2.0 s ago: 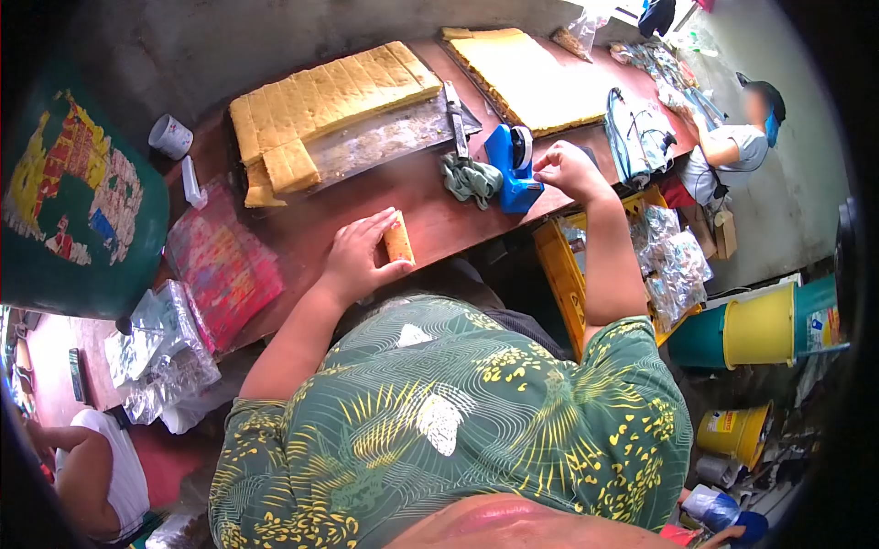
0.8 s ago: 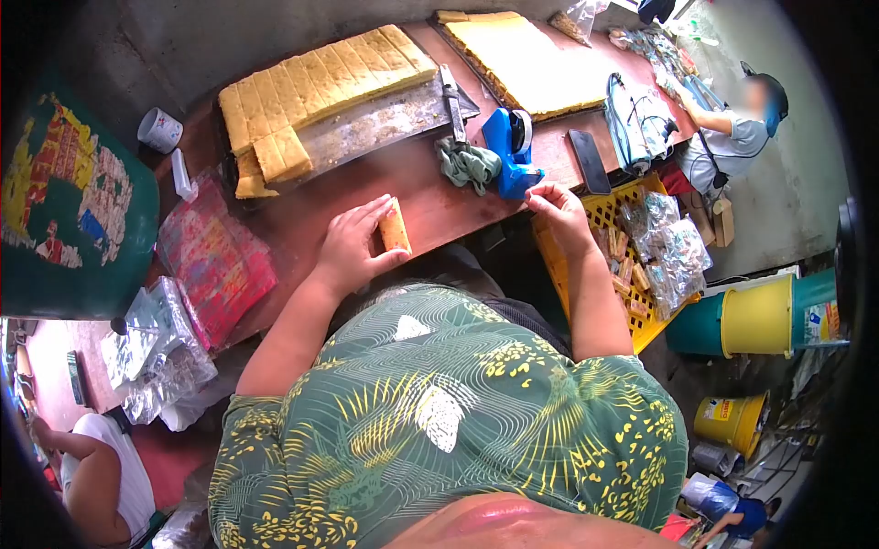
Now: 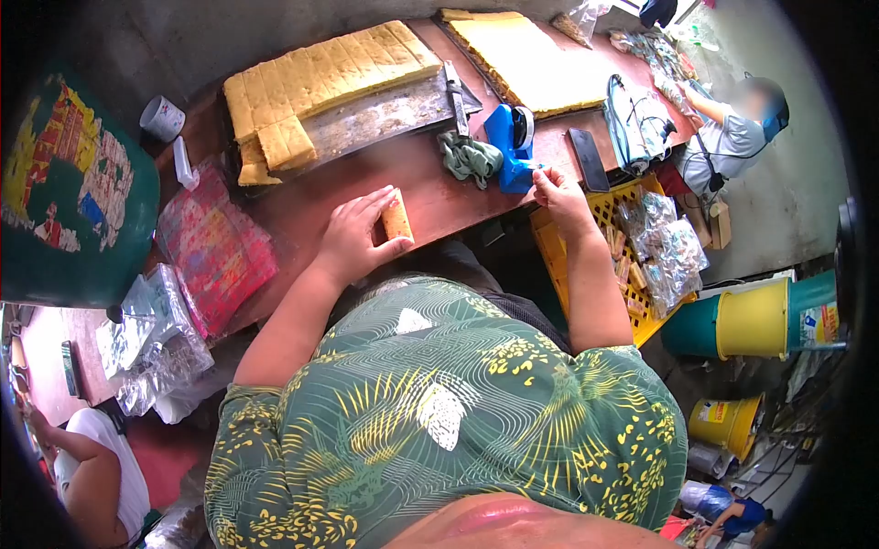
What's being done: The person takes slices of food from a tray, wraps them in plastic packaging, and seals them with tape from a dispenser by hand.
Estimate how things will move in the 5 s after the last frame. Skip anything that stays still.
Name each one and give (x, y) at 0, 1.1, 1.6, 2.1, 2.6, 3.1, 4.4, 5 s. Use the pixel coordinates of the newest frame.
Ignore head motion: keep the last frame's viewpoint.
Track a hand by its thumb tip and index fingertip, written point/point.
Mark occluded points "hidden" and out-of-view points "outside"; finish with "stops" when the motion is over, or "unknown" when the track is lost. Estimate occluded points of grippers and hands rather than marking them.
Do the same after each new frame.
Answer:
wrapped yellow cake slice: (397, 220) (395, 222) (404, 221) (403, 226) (398, 226) (403, 225) (590, 227) hidden
left hand: (409, 246)/(390, 193) (375, 229)/(388, 197) (392, 235)/(387, 209) (395, 239)/(387, 213) (396, 244)/(388, 219) (397, 241)/(389, 217) (313, 331)/(310, 322) (309, 407)/(305, 403)
right hand: (534, 171)/(533, 181) (398, 225)/(404, 198) (530, 154)/(546, 138) (541, 173)/(550, 181) (528, 155)/(532, 166) (534, 191)/(543, 202) (588, 247)/(601, 237) (463, 304)/(477, 300)

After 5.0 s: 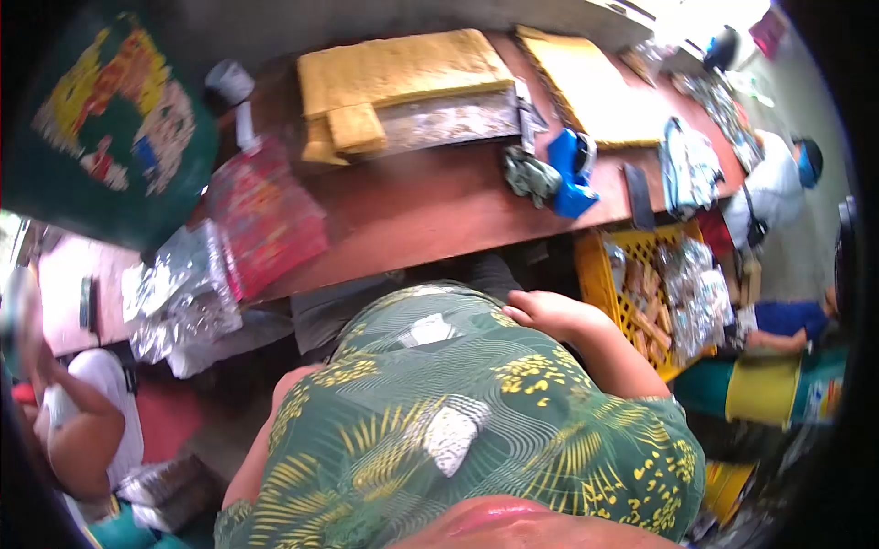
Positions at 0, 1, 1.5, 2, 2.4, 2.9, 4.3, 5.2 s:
yellow cake slice: (365, 126) (367, 123) (381, 118) (512, 172) (514, 171) (526, 168) (496, 177) (498, 181)
left hand: (328, 387)/(324, 382) (294, 208)/(278, 214) (289, 207)/(275, 211) (283, 201)/(282, 207) (281, 208)/(276, 220) (293, 216)/(279, 219) (284, 211)/(276, 219) (290, 220)/(277, 223)
right hand: (502, 314)/(514, 314) (364, 154)/(364, 103) (388, 127)/(394, 100) (515, 185)/(522, 163) (517, 181)/(521, 165) (536, 175)/(535, 159) (491, 191)/(508, 176) (489, 195)/(506, 178)

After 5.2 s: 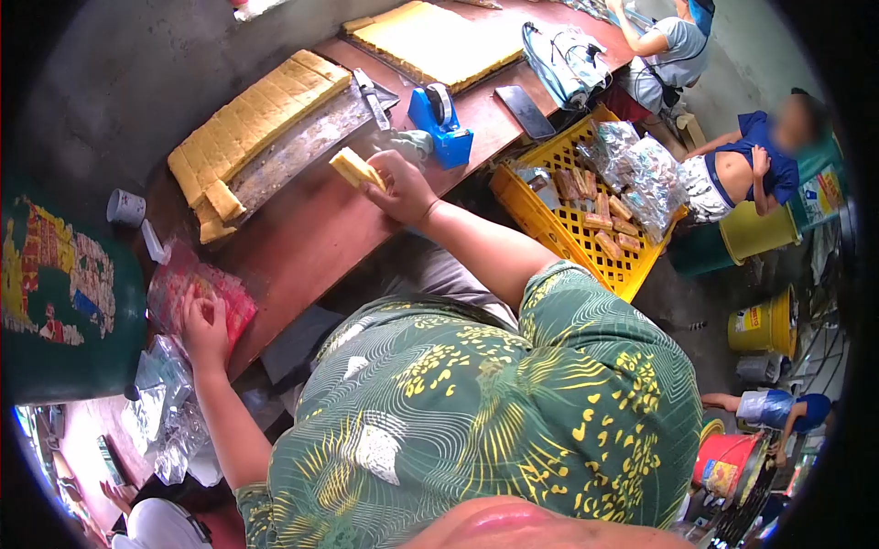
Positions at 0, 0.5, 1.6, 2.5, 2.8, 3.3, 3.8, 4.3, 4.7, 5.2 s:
yellow cake slice: (357, 172) (371, 161) (349, 177) (290, 252) (295, 252) (303, 259) (303, 259) (303, 259) (303, 259) (301, 266)
clear plastic wrapper with red print: (200, 291) (202, 288) (179, 286) (307, 259) (308, 261) (320, 256) (317, 241) (330, 247) (333, 252) (324, 256)
left hand: (216, 301)/(209, 309) (219, 310)/(210, 310) (186, 296)/(186, 294) (308, 293)/(272, 257) (309, 294)/(271, 258) (273, 221)/(274, 217) (300, 226)/(296, 213) (323, 258)/(308, 212) (293, 267)/(290, 254) (288, 271)/(295, 257)
right hand: (363, 188)/(371, 164) (366, 192)/(371, 166) (364, 198)/(367, 170) (331, 244)/(311, 217) (334, 248)/(313, 219) (366, 285)/(359, 277) (341, 237)/(338, 225) (350, 245)/(349, 237) (362, 222)/(362, 215) (351, 245)/(334, 205)

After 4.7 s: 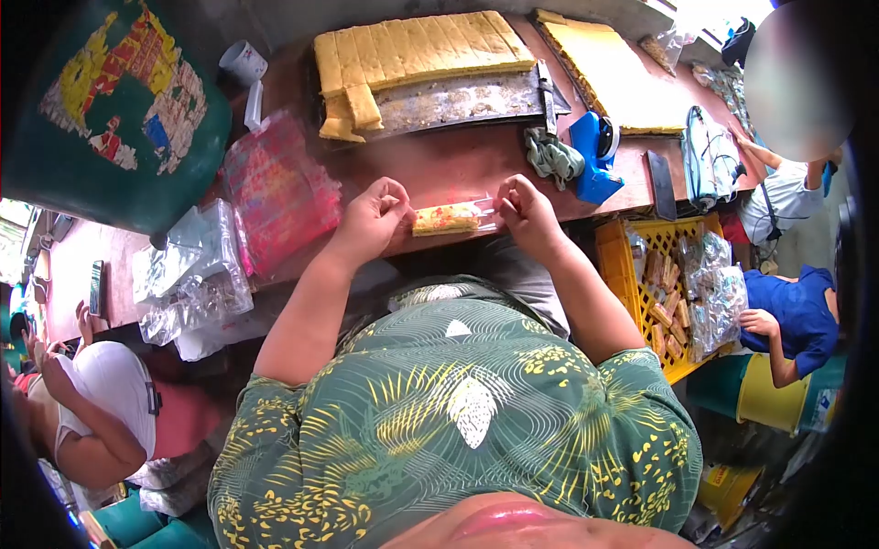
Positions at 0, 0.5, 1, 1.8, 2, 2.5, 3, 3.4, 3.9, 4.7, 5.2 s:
yellow cake slice: (446, 220) (443, 221) (450, 221) (457, 216) (460, 218) (453, 208) (454, 213) (459, 217) (464, 211) (447, 210) (466, 212)
left hand: (406, 209)/(409, 195) (400, 210)/(414, 201) (415, 224)/(423, 212) (400, 226)/(392, 214) (403, 240)/(401, 228) (422, 233)/(405, 200) (420, 219)/(430, 183) (447, 241)/(434, 189) (459, 237)/(446, 186) (438, 217)/(440, 185) (448, 224)/(444, 199)
right hand: (493, 205)/(497, 199) (476, 221)/(480, 176) (474, 215)/(470, 206) (481, 211)/(482, 201) (484, 228)/(474, 222) (465, 244)/(469, 206) (463, 249)/(451, 239) (484, 224)/(470, 198) (614, 155)/(608, 165) (451, 225)/(463, 205) (623, 157)/(621, 167)

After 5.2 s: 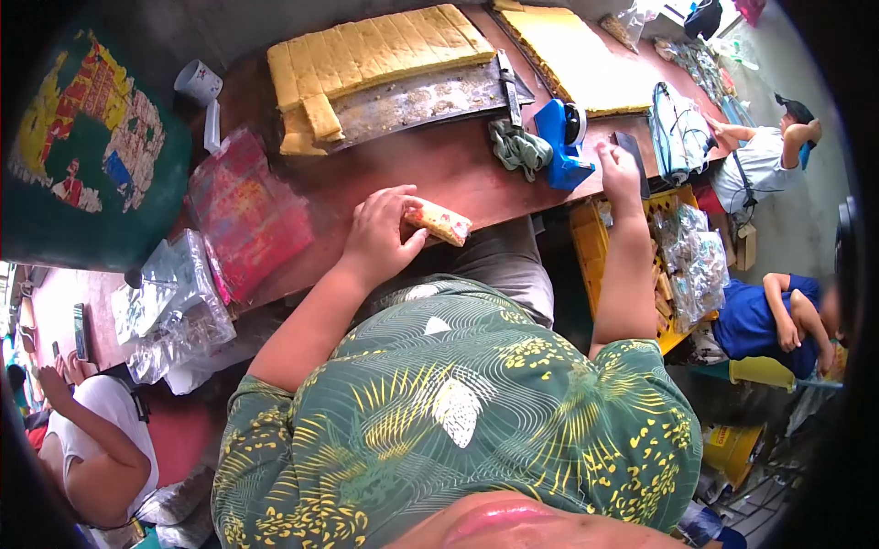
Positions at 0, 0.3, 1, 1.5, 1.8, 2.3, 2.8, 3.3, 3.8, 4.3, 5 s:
yellow cake slice: (437, 221) (436, 225) (415, 230) (438, 238) (627, 197) hidden hidden hidden hidden hidden hidden
yellow cake slice: (481, 41) (481, 41) (481, 41) (481, 41) (481, 41) (481, 41) (474, 40) (440, 51) (475, 117) (446, 179) (439, 179)
clear plastic wrapper with red print: (437, 221) (436, 225) (415, 230) (438, 238) (627, 197) hidden hidden hidden hidden hidden hidden
left hand: (419, 230)/(413, 205) (422, 239)/(411, 213) (426, 244)/(411, 217) (433, 252)/(421, 227) (393, 224)/(386, 206) (399, 184)/(394, 164) (397, 178)/(390, 149) (393, 172)/(390, 152) (367, 186)/(366, 179) (443, 193)/(445, 176) (384, 120)/(387, 112)
right hand: (591, 142)/(590, 152) (582, 159)/(584, 164) (409, 236)/(431, 228) (435, 258)/(427, 206) (630, 209)/(644, 180) (495, 72)/(501, 54) (464, 35)/(483, 30) (442, 61)/(448, 21) (480, 131)/(489, 90) (441, 192)/(445, 149) (435, 193)/(451, 148)

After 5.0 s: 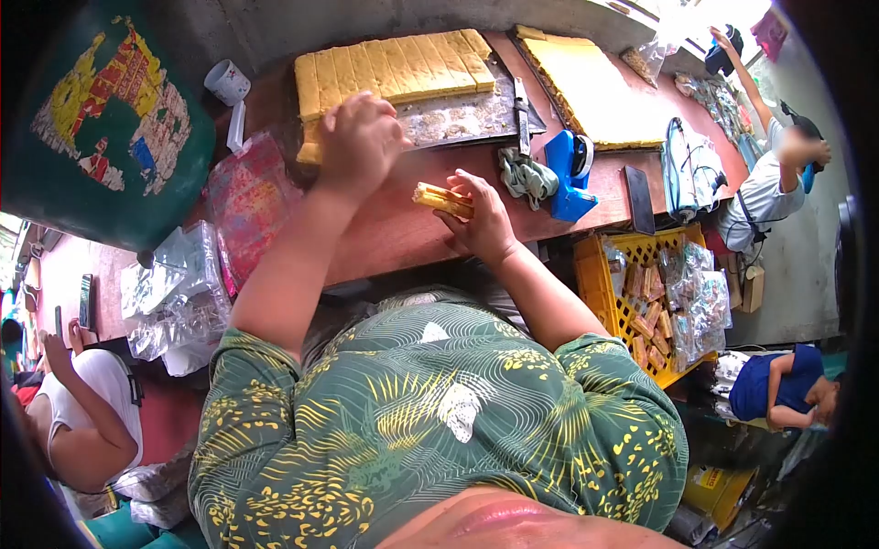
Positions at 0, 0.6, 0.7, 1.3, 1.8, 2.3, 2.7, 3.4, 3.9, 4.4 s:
yellow cake slice: (444, 200) (444, 208) (437, 200) (443, 203) (436, 199) (430, 201) (461, 147) (463, 158) (501, 141) (471, 173)
clear plastic wrapper with red print: hidden hidden hidden hidden hidden (267, 197) (259, 196) (237, 188) (351, 191) (409, 233)
left hand: (396, 139)/(399, 132) (428, 217)/(432, 191) (418, 210)/(424, 186) (434, 194)/(434, 188) (427, 165)/(422, 160) (269, 196)/(257, 199) (275, 207)/(260, 210) (215, 180)/(226, 176) (376, 210)/(370, 208) (379, 253)/(365, 208)
right hand: (439, 213)/(456, 172) (440, 218)/(457, 175) (439, 216)/(457, 173) (440, 218)/(459, 176) (441, 217)/(453, 175) (436, 220)/(444, 174) (475, 148)/(485, 127) (461, 177)/(476, 143) (500, 154)/(508, 137) (481, 179)/(466, 162)

